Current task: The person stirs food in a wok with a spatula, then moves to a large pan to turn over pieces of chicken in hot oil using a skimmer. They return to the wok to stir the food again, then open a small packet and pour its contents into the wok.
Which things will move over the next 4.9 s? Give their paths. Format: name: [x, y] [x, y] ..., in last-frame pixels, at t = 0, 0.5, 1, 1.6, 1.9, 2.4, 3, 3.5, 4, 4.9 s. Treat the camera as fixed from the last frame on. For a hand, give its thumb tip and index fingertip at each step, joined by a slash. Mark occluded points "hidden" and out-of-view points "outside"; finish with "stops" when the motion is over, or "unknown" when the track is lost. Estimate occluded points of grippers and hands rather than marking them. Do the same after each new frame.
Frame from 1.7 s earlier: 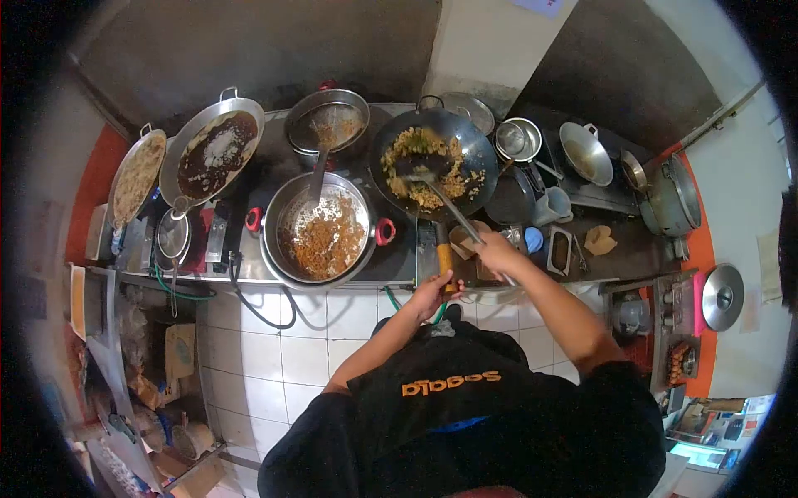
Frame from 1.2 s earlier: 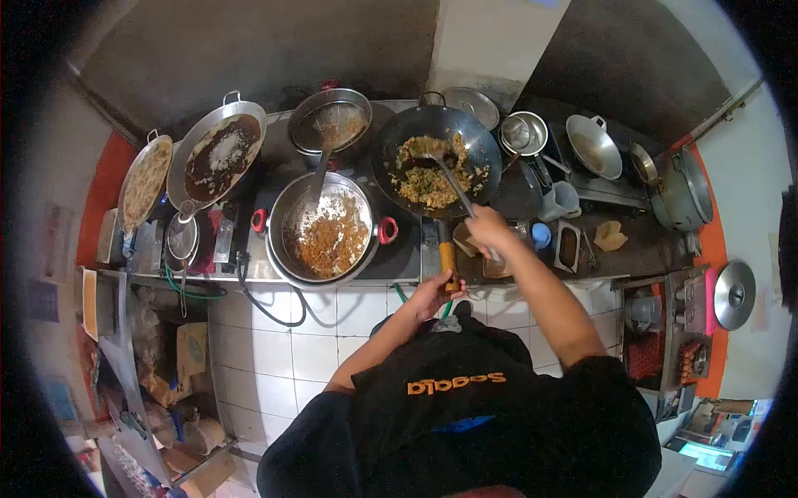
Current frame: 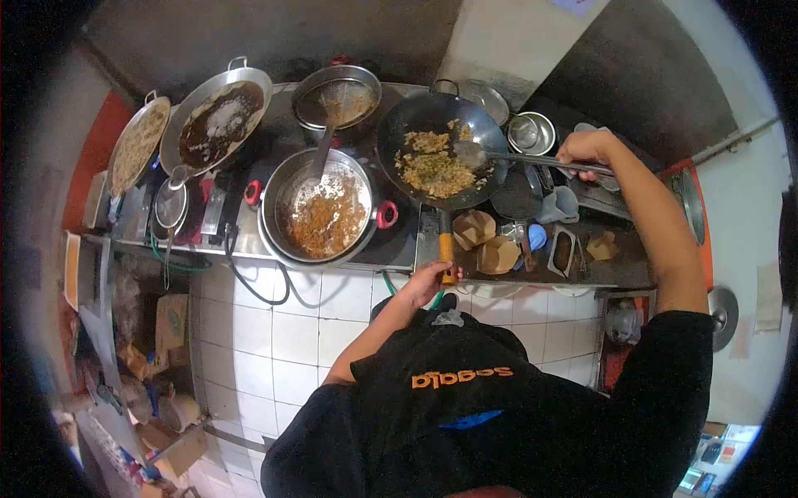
long-handled metal spatula: [524, 158] [487, 163] [481, 196] [488, 201] [485, 198] [543, 154] [465, 187] [478, 162] [482, 214] [498, 129]
left hand: [449, 262]/[457, 265] [450, 262]/[455, 258] [450, 262]/[454, 258] [451, 261]/[456, 256] [453, 259]/[456, 258] [450, 253]/[447, 256] [451, 254]/[447, 257] [450, 252]/[447, 259] [450, 251]/[447, 257] [440, 245]/[444, 252]
right hand: [567, 163]/[567, 170] [519, 171]/[524, 184] [522, 228]/[522, 235] [509, 215]/[511, 222] [512, 218]/[515, 226] [565, 146]/[575, 146] [480, 193]/[478, 203] [484, 156]/[469, 162] [491, 221]/[490, 229] [537, 133]/[536, 129]

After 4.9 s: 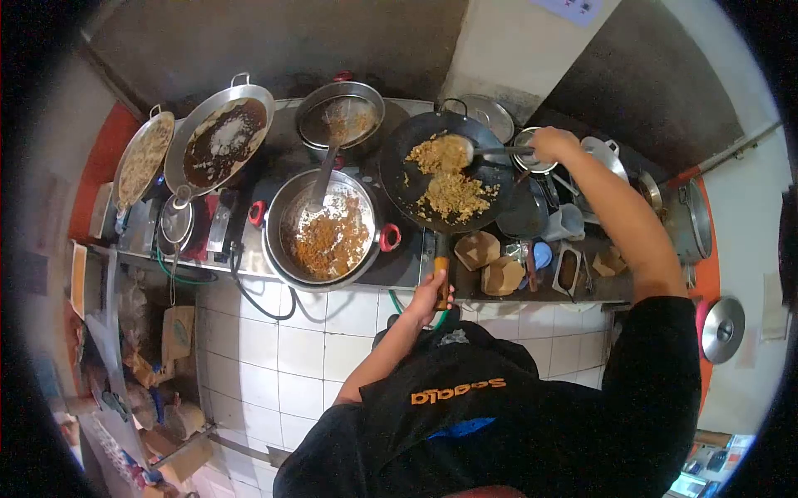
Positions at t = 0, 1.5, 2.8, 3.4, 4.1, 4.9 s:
long-handled metal spatula: [501, 151] [497, 207] [502, 114] [546, 155] [500, 209] [485, 217]
black wok with wooden handle: [445, 172] [455, 174] [456, 171] [454, 172] [453, 173] [468, 175]
right hand: [542, 154]/[540, 149] [519, 226]/[523, 228] [536, 109]/[527, 105] [572, 144]/[576, 142] [524, 225]/[528, 226] [487, 242]/[486, 245]

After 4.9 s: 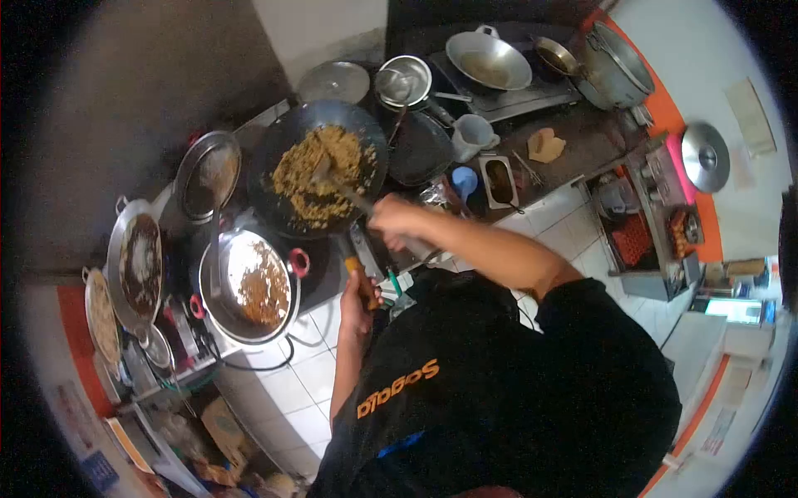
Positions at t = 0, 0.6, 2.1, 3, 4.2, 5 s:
long-handled metal spatula: [357, 199] [382, 197] [277, 81] [340, 146] [379, 188] [356, 149]
black wok with wooden handle: [318, 169] [326, 161] [302, 175] stops
right hand: [372, 224]/[375, 225] [398, 223]/[397, 205] [297, 48]/[293, 52] [364, 101]/[376, 99] [407, 185]/[415, 182] [383, 144]/[388, 141]

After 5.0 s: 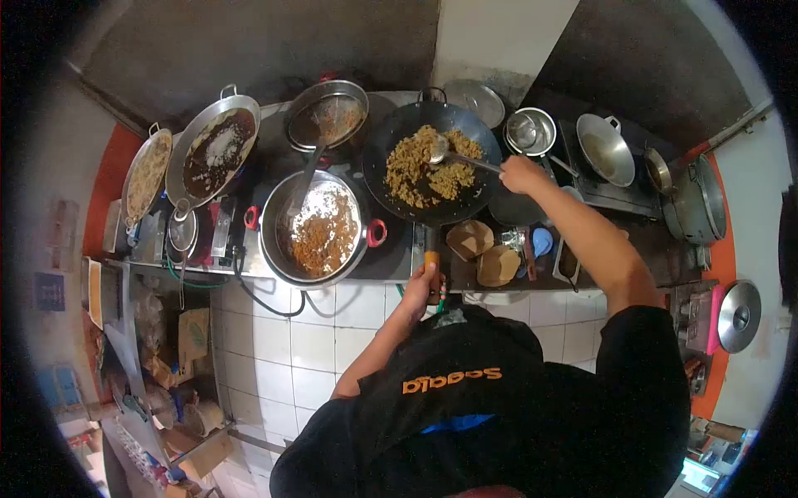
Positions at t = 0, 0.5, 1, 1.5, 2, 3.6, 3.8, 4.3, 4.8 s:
long-handled metal spatula: [484, 166] [486, 132] [479, 171] [468, 193] [473, 177] [470, 187] [451, 192] [472, 197] [417, 263]
left hand: [433, 263]/[439, 267] [432, 261]/[439, 266] [431, 262]/[439, 268] [434, 262]/[441, 268] [436, 263]/[442, 268] [362, 315]/[363, 313] [341, 338]/[340, 335] [343, 420]/[343, 419] [305, 441]/[308, 440]
right hand: [508, 174]/[512, 174] [510, 128]/[506, 124] [512, 164]/[520, 166] [495, 205]/[501, 208] [490, 200]/[495, 200] [500, 193]/[510, 194] [479, 204]/[486, 214] [498, 213]/[506, 216] [428, 288]/[423, 286]

